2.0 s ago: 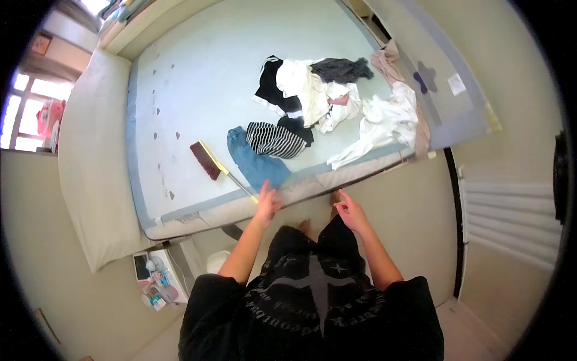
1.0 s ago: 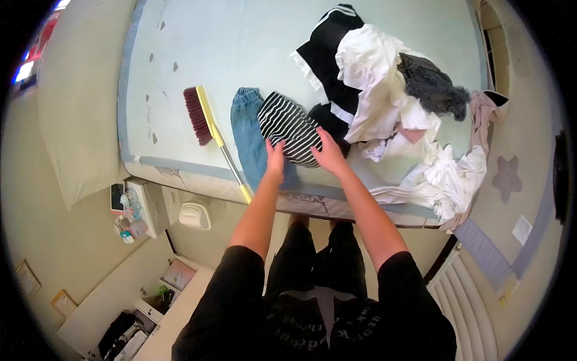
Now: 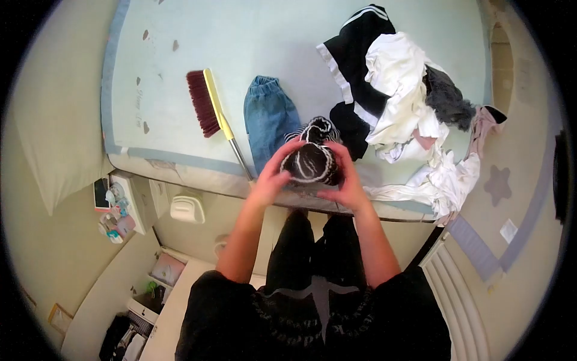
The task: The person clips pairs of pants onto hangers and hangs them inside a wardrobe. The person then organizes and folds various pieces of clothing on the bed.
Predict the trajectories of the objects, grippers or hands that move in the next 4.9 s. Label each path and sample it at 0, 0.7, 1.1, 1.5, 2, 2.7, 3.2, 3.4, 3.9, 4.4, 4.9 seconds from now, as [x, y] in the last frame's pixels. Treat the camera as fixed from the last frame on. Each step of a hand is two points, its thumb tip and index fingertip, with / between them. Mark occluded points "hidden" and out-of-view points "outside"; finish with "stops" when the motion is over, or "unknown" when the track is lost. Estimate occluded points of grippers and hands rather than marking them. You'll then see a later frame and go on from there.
black-and-white striped shorts: [312, 155] [328, 224] [307, 230] [373, 285] [369, 235] [299, 64] [285, 65] stops
black shorts with white trim: [352, 59] [352, 59] [352, 59] [352, 59] [352, 59] [352, 59] [352, 59] [353, 60] [374, 99] [368, 219] [372, 203]
cream white shirt: [398, 86] [398, 86] [398, 86] [398, 86] [398, 86] [398, 86] [398, 86] [398, 86] [398, 86] [398, 86] [388, 125]
left hand: [296, 178]/[298, 142] [279, 170]/[295, 157] [250, 163]/[256, 149] [353, 228]/[348, 232] [346, 247]/[353, 220] [255, 76]/[270, 58] [272, 104]/[279, 102] [277, 120]/[283, 118] [320, 119]/[320, 118] [344, 149]/[352, 153] [378, 225]/[374, 210]
right hand: [316, 193]/[325, 148] [336, 251]/[343, 236] [351, 250]/[350, 238] [341, 256]/[360, 237] [368, 213]/[356, 222] [341, 147]/[358, 135] [342, 119]/[339, 106] [341, 113]/[348, 102] [371, 195]/[375, 180] [358, 288]/[355, 287] [405, 206]/[415, 193]

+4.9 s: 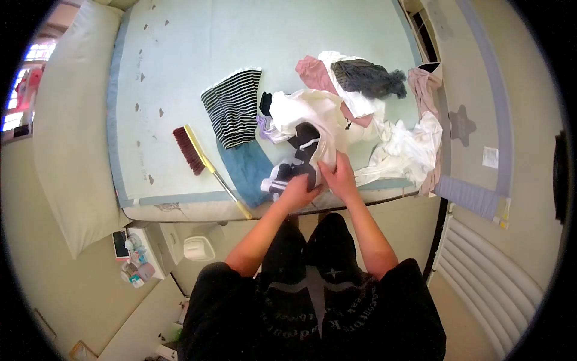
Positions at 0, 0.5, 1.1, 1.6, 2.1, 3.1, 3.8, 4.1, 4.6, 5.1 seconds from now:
black shorts with white trim: [294, 167] [321, 171] [328, 223] [332, 225] [318, 269] [286, 260] [300, 247] [296, 234] [275, 190] [276, 212]
cream white shirt: [316, 119] [368, 138] [361, 133] stops
left hand: [318, 189]/[312, 179] [299, 192]/[299, 174] [309, 178]/[285, 140] [261, 179]/[282, 170] [257, 224]/[285, 217] [251, 213]/[266, 215] [304, 219]/[293, 174] [289, 203]/[289, 169] [288, 193]/[276, 170] [278, 188]/[269, 169]
right hand: [324, 162]/[332, 150] [403, 152]/[412, 144] [325, 209]/[323, 193] [375, 184]/[372, 170] [378, 188]/[376, 176] [312, 207]/[312, 191] [307, 196]/[303, 179] [309, 190]/[307, 172] [302, 172]/[303, 160] [296, 169]/[294, 168]

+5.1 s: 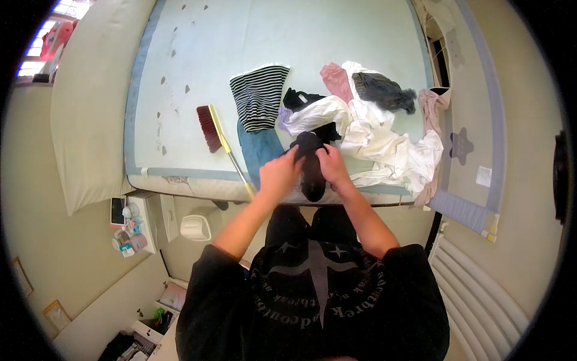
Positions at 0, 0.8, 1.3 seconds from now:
black shorts with white trim: [310, 164] [298, 151] [250, 77]
left hand: [301, 161]/[295, 145] [294, 168]/[291, 157] [231, 73]/[226, 67]
right hand: [317, 149]/[314, 150] [299, 162]/[301, 143] [293, 169]/[292, 159]

